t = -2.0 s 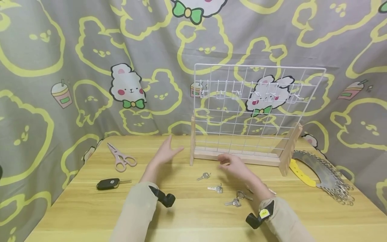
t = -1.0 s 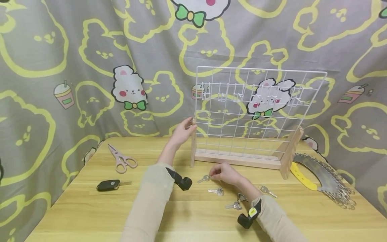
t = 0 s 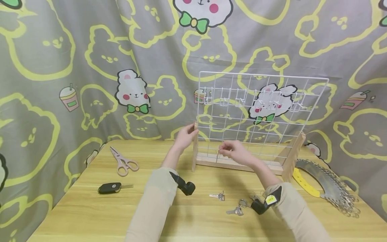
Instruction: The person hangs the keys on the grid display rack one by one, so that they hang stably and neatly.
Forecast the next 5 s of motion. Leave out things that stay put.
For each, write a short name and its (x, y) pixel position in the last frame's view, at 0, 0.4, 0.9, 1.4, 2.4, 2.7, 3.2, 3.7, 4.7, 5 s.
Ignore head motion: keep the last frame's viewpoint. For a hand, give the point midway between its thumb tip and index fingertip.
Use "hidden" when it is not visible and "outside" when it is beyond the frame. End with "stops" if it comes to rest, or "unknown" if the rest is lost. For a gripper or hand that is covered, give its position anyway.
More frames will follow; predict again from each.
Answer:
silver key with ring: (218, 156) (219, 136) (211, 122) (210, 114) (207, 109) stops
right hand: (220, 154) (221, 130) (213, 114) (209, 107) (208, 101) (208, 102) (208, 108) (219, 137) (223, 189) (223, 195)

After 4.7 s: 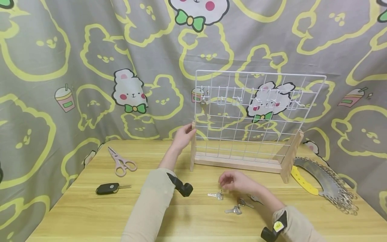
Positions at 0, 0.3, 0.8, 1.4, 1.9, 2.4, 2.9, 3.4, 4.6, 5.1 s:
silver key with ring: (216, 196) (216, 195) (225, 181) (225, 151) (221, 130) (221, 114) (221, 109) stops
right hand: (221, 188) (221, 194) (224, 179) (226, 147) (223, 121) (222, 106) (224, 99) (224, 101) (237, 150) (243, 182)

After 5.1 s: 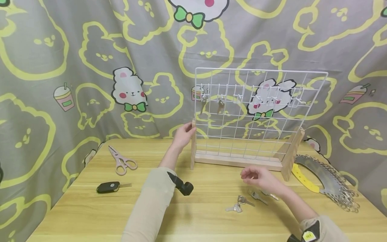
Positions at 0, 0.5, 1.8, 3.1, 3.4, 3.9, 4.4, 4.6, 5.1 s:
silver key with ring: (245, 200) (243, 199) (244, 195) (248, 150) (246, 136) (244, 116) (241, 108) stops
right hand: (244, 180) (242, 200) (242, 192) (250, 141) (249, 127) (245, 109) (245, 99) (245, 98) (244, 104)

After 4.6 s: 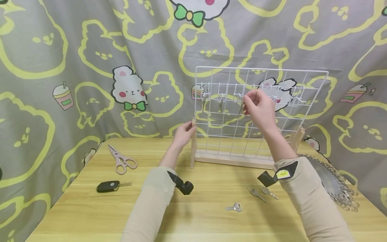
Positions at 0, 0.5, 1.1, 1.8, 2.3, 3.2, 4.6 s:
silver key with ring: (235, 208) (235, 208) (235, 208) (235, 208) (235, 207) (232, 202) (248, 175)
right hand: (245, 98) (244, 103) (249, 130) (245, 184) (237, 206) (237, 205) (251, 171)

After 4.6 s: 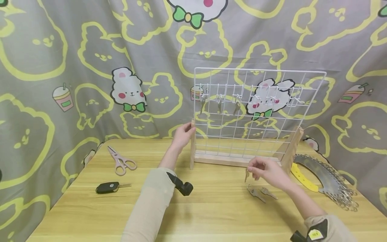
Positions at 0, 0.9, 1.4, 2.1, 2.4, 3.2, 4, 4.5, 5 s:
silver key with ring: (247, 175) (254, 134) (256, 118) (258, 109) (258, 108) stops
right hand: (250, 171) (258, 125) (260, 111) (263, 101) (262, 100) (255, 134) (251, 180) (248, 186) (249, 186)

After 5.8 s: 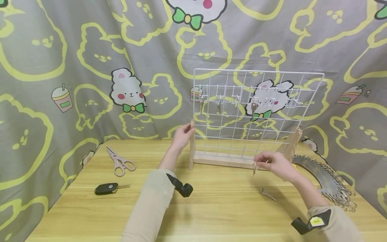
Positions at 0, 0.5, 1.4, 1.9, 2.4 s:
silver key with ring: (255, 169) (261, 154) (275, 125) (276, 111) (276, 109)
right hand: (257, 164) (265, 145) (282, 112) (283, 103) (283, 101)

